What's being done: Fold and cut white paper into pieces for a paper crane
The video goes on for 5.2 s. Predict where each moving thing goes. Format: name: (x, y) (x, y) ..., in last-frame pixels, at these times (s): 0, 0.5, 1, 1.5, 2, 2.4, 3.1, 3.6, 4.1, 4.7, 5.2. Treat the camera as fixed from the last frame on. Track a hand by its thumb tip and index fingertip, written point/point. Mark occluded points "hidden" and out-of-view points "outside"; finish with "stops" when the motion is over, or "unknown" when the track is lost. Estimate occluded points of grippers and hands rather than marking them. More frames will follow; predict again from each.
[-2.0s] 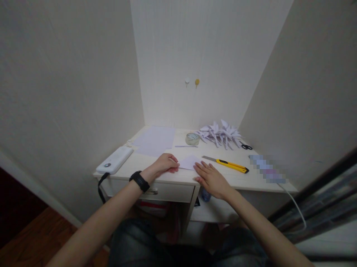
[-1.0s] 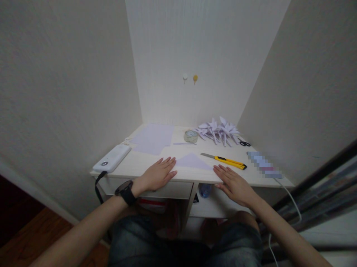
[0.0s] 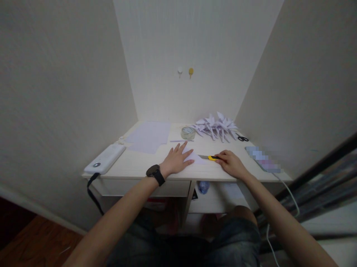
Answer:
folded white paper: (191, 157) (192, 158) (191, 157) (191, 157) (191, 157) (191, 157) (190, 157) (189, 158) (189, 158) (189, 159) (186, 144)
yellow utility knife: (219, 159) (217, 162) (217, 162) (217, 163) (216, 163) (216, 164) (216, 162) (216, 164) (221, 163) (228, 160) (229, 161)
right hand: (217, 159)/(213, 156) (216, 163)/(211, 160) (216, 164)/(211, 160) (208, 164)/(206, 160) (208, 164)/(203, 161) (208, 164)/(203, 161) (209, 164)/(204, 161) (208, 164)/(204, 161) (215, 164)/(211, 161) (222, 160)/(218, 158) (222, 160)/(220, 158)

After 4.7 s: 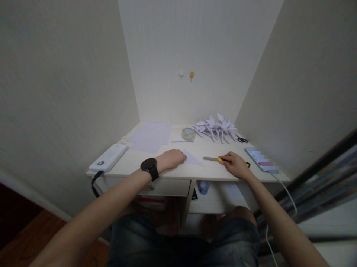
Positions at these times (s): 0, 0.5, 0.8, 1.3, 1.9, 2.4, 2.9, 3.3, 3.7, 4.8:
folded white paper: (190, 159) (186, 144) (183, 145) (187, 156) (189, 155) (191, 158) (189, 159) (189, 159) (189, 159) (179, 159)
yellow utility knife: (228, 161) (228, 162) (223, 158) (213, 159) (213, 160) (215, 163) (217, 164) (215, 164) (214, 165) (211, 169)
left hand: (183, 162)/(183, 163) (181, 144)/(182, 146) (179, 147)/(177, 145) (189, 158)/(188, 162) (195, 159)/(195, 153) (194, 158)/(192, 152) (196, 160)/(196, 153) (196, 160)/(194, 155) (195, 158)/(193, 154) (199, 162)/(195, 153)
right hand: (221, 161)/(218, 159) (222, 161)/(219, 158) (217, 157)/(215, 154) (205, 158)/(204, 158) (206, 161)/(203, 160) (210, 163)/(204, 161) (210, 165)/(205, 161) (209, 165)/(204, 161) (208, 166)/(203, 163) (205, 170)/(200, 168)

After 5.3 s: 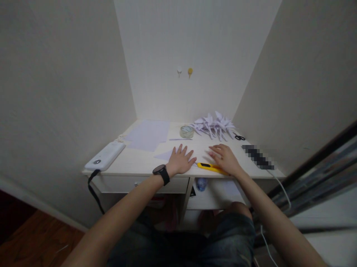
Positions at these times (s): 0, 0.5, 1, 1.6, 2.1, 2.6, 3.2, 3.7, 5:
folded white paper: (175, 156) (174, 155) (175, 157) (174, 158) (175, 158) (178, 157) (179, 158) (179, 157) (179, 150)
yellow utility knife: (209, 168) (209, 168) (210, 168) (209, 167) (209, 165) (220, 161) (219, 154) stops
left hand: (196, 159)/(193, 151) (195, 159)/(192, 150) (191, 157)/(187, 149) (191, 158)/(184, 149) (191, 157)/(185, 149) (189, 156)/(181, 145) (178, 160)/(172, 154) (180, 161)/(173, 154) (177, 156)/(168, 143)
right hand: (210, 154)/(208, 149) (230, 145)/(233, 142) (202, 165)/(201, 159) (200, 166)/(198, 163) (201, 166)/(198, 165) (213, 161)/(209, 160) (213, 150)/(218, 153) (209, 145)/(215, 147) (184, 146)/(184, 144)

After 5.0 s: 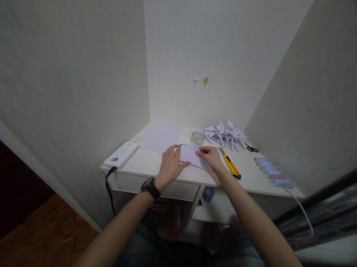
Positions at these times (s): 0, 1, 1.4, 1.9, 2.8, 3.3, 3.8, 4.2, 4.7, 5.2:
folded white paper: (191, 155) (197, 151) (197, 150) (195, 157) (192, 144) stops
yellow utility knife: (230, 163) (230, 163) (230, 163) (230, 163) (229, 160) (211, 164) (205, 165) stops
left hand: (189, 161)/(181, 147) (194, 152)/(197, 148) (195, 151)/(195, 148) (191, 159)/(194, 154) (189, 147)/(189, 143) stops
right hand: (197, 151)/(197, 149) (202, 144)/(205, 141) (202, 146)/(204, 143) (203, 156)/(204, 152) (225, 154)/(229, 156) (204, 159)/(204, 149) (200, 161)/(199, 149) stops

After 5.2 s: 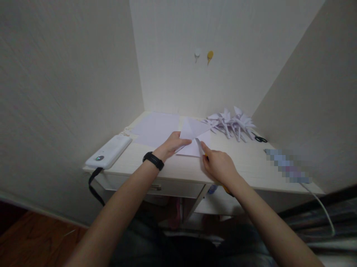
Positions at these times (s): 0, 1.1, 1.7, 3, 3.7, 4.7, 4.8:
folded white paper: (195, 137) (193, 137) (191, 137) (196, 141) (201, 147) (207, 146) (208, 147)
yellow utility knife: (210, 162) (208, 161) (209, 159) (239, 153) (239, 154) (245, 158) (245, 158)
left hand: (192, 143)/(193, 138) (194, 142)/(196, 133) (193, 139)/(194, 136) (193, 143)/(191, 137) (196, 148)/(197, 143) (198, 148)/(200, 150) (199, 153)/(197, 153)
right hand: (205, 157)/(202, 142) (198, 146)/(198, 136) (198, 145)/(199, 135) (233, 149)/(230, 145) (233, 150)/(230, 148) (218, 148)/(217, 155) unknown

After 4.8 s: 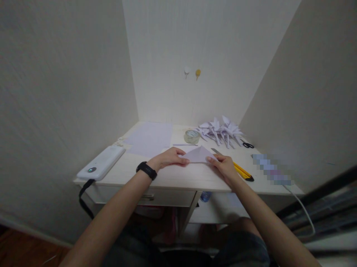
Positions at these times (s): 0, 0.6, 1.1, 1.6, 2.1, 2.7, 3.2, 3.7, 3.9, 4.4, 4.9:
folded white paper: (198, 155) (194, 158) (192, 162) (199, 170) (199, 163) (192, 157) (192, 158) (193, 158) (192, 158) (193, 158) (187, 154)
yellow utility knife: (233, 165) (233, 165) (233, 165) (233, 165) (230, 159) (240, 163) (242, 167) stops
left hand: (189, 161)/(189, 161) (188, 162)/(186, 150) (198, 175)/(199, 169) (199, 178)/(199, 170) (200, 169)/(201, 166) (202, 167)/(203, 169) (203, 168)/(204, 171) (203, 168)/(204, 171) (203, 168)/(204, 171) (203, 167)/(205, 171) (204, 165)/(200, 169)

